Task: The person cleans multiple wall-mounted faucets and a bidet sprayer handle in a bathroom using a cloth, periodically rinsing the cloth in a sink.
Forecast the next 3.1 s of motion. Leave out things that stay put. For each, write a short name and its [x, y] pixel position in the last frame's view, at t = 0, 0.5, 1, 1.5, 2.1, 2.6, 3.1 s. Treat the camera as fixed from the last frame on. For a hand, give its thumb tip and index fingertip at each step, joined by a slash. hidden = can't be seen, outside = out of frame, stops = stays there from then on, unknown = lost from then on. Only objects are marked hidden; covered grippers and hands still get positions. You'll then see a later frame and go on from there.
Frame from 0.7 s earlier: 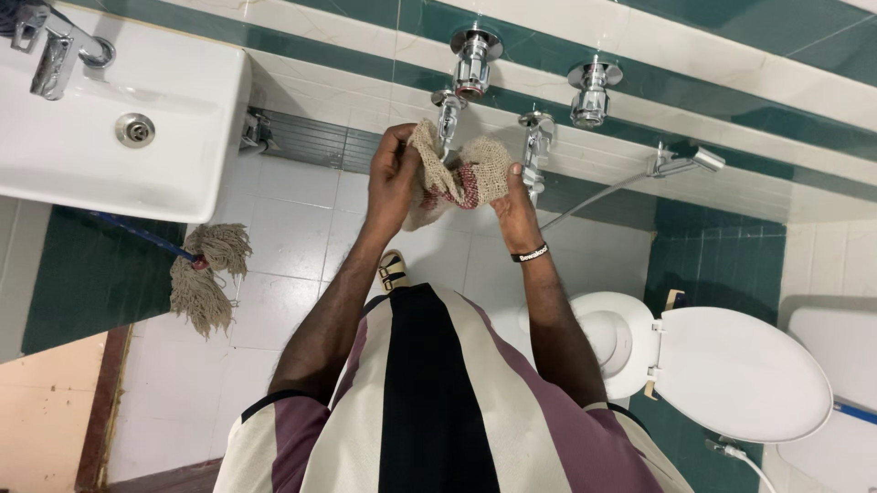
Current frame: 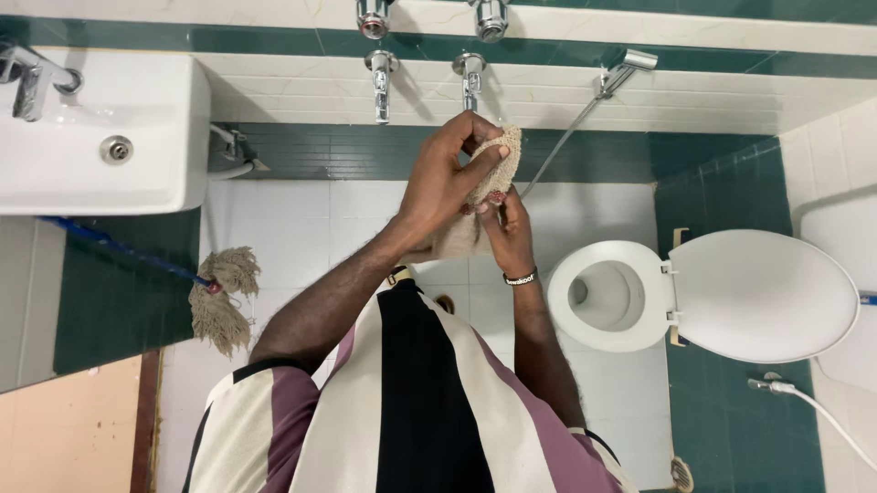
beige woven cloth with red stripe: [482, 185] [421, 185] [399, 194] [341, 151] [255, 46] [162, 99] [47, 165]
left hand: [503, 150]/[497, 142] [383, 141]/[380, 127] [376, 197]/[394, 190] [248, 103]/[288, 93] [269, 192]/[258, 158] [108, 187]/[127, 165] outside
right hand: [482, 203]/[486, 180] [465, 158]/[450, 164] [409, 146]/[389, 143] [408, 123]/[381, 109] [266, 17]/outside [187, 86]/[190, 60] [77, 149]/[26, 109]

